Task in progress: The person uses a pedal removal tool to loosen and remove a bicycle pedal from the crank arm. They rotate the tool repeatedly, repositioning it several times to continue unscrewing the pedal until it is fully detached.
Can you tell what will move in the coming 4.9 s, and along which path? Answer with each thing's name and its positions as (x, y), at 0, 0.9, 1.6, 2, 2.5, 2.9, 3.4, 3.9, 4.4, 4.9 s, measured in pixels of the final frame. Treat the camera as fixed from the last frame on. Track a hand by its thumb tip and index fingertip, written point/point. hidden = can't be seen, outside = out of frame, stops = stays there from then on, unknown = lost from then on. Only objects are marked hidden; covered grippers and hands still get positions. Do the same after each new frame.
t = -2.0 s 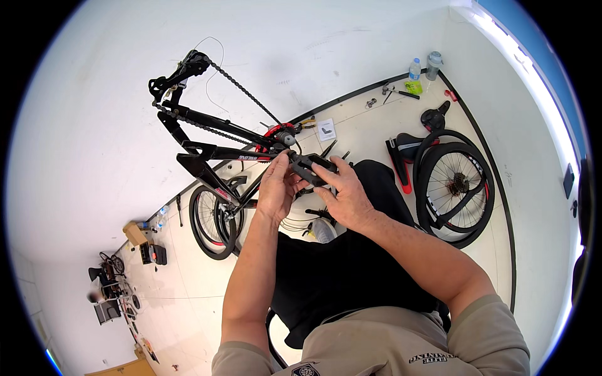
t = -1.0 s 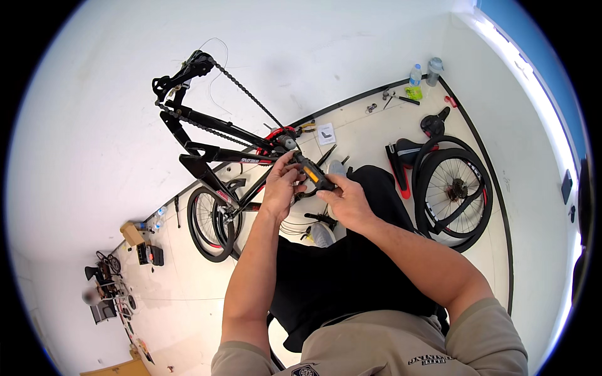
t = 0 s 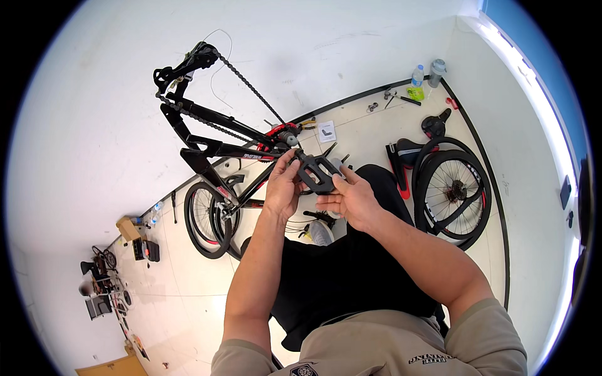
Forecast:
black bicycle pedal with orange reflectors: (318, 174) (317, 173) (315, 173) (320, 171) (317, 168) (321, 170) (319, 172) (323, 167) (332, 165) (334, 167)
left hand: (296, 161)/(297, 150) (297, 157)/(296, 152) (296, 159)/(297, 149) (298, 158)/(293, 152) (297, 163)/(296, 151) (299, 166)/(295, 152) (304, 177)/(312, 169) (311, 179)/(321, 178) (312, 176)/(317, 179) (201, 122)/(188, 117)
right hand: (337, 175)/(330, 174) (335, 176)/(329, 177) (338, 173)/(323, 180) (328, 182)/(336, 166) (324, 186)/(321, 184) (333, 174)/(327, 177) (339, 170)/(327, 179) (343, 169)/(326, 186) (337, 173)/(334, 178) (342, 170)/(336, 167)

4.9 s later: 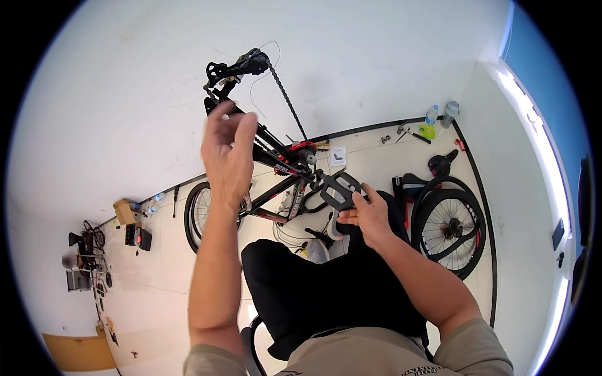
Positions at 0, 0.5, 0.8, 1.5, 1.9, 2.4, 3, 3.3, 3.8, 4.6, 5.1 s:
black bicycle pedal with orange reflectors: (340, 191) (314, 184) (298, 180) (262, 172) stops
black and red bicycle frame: (276, 161) (280, 173) (273, 174) (285, 168) (289, 161) (289, 157) (277, 147) (273, 145) (270, 140) (261, 158) (261, 158)
left hand: (247, 123)/(233, 115) (245, 106)/(246, 119) (244, 101)/(240, 120) (240, 105)/(241, 111) (234, 105)/(235, 102) (230, 105)/(232, 102) (216, 91)/(218, 96) (219, 73)/(217, 87) (218, 75)/(217, 88) (298, 214)/(292, 207) (343, 223)/(344, 219)
right hand: (355, 193)/(349, 190) (376, 185)/(374, 180) (394, 183)/(390, 176) (376, 192)/(371, 186) (367, 195)/(360, 189) (359, 200)/(354, 193) (355, 214)/(350, 209) (358, 218)/(352, 215) (361, 219)/(355, 215) (360, 219)/(354, 215) (302, 186)/(301, 183)

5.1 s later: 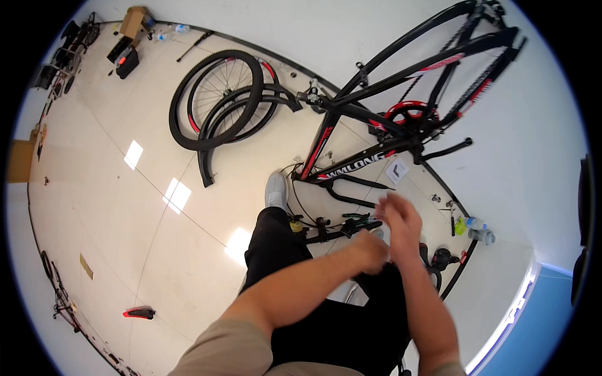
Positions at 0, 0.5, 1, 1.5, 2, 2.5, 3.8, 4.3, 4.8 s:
black bicycle pedal with orange reflectors: (323, 103) (323, 103) (323, 103) (329, 123) (345, 162) (367, 229) (350, 258) stops
left hand: (376, 265)/(377, 257) (403, 250)/(404, 243) (387, 235)/(381, 233) (387, 227)/(379, 222) (374, 246)/(365, 242) (360, 227)/(355, 218) (337, 226)/(337, 229) stops
right hand: (390, 206)/(388, 195) (331, 138)/(332, 137) (320, 131)/(323, 121) (326, 136)/(332, 124) (338, 138)/(339, 134) (371, 223)/(370, 222) (358, 247)/(351, 240) (359, 245)/(349, 241) (352, 253)/(352, 242)

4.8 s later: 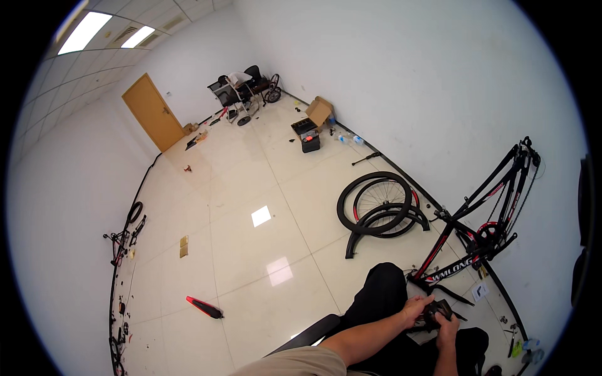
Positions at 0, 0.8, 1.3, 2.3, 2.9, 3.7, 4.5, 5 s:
black bicycle pedal with orange reflectors: (437, 314) (437, 313) (436, 314) (437, 313) (439, 314) (428, 311) (469, 317) (499, 333)
left hand: (432, 295)/(431, 301) (433, 293)/(432, 298) (434, 292)/(434, 298) (434, 292)/(432, 298) (436, 295)/(437, 299) (425, 289)/(427, 294) (420, 277)/(422, 283) (422, 277)/(423, 282)
right hand: (438, 314)/(439, 308) (438, 310)/(439, 307) (439, 310)/(440, 306) (440, 310)/(441, 306) (442, 311)/(442, 304) (432, 308)/(433, 303) (472, 317)/(475, 312) (505, 333)/(507, 322)

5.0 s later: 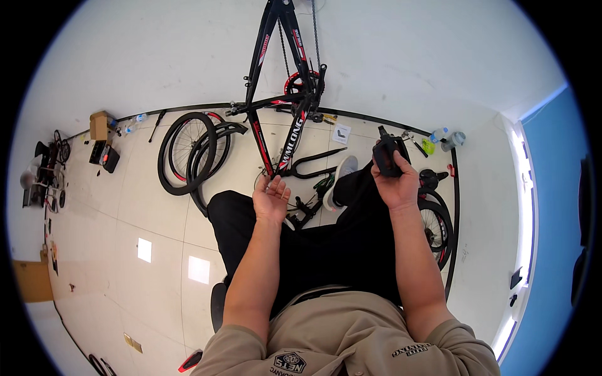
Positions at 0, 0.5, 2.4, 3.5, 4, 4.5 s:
black bicycle pedal with orange reflectors: (388, 155) (377, 160) (374, 170) (361, 149) (361, 139) (361, 136)
black and red bicycle frame: (288, 98) (288, 98) (302, 114) (303, 112) (308, 118) (308, 119)
left hand: (262, 176)/(270, 178) (261, 178)/(269, 179) (321, 45)/(312, 59) (316, 53)/(307, 64) (326, 57)/(318, 60) (330, 57)/(323, 60)
right hand: (396, 152)/(388, 141) (385, 156)/(379, 145) (378, 165)/(375, 158) (359, 146)/(359, 143) (357, 138)/(357, 133) (357, 140)/(364, 126)

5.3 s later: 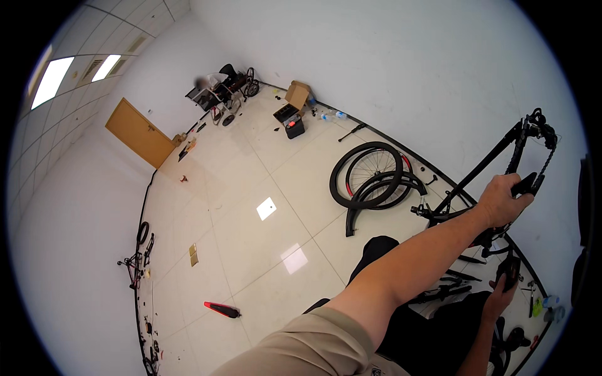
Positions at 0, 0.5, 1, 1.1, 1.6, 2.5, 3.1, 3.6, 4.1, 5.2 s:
black and red bicycle frame: (487, 213) (476, 202) (476, 203) (476, 203) (476, 202) (476, 207) (477, 205) (475, 204) (495, 226) (500, 231)
right hand: (505, 275)/(510, 270) (509, 277)/(508, 276) (511, 284)/(507, 281) (511, 283)/(507, 280) (507, 281)/(516, 278) (508, 281)/(505, 278) (514, 281)/(506, 279) (511, 283)/(503, 280) (504, 281)/(500, 278) (505, 279)/(496, 276)

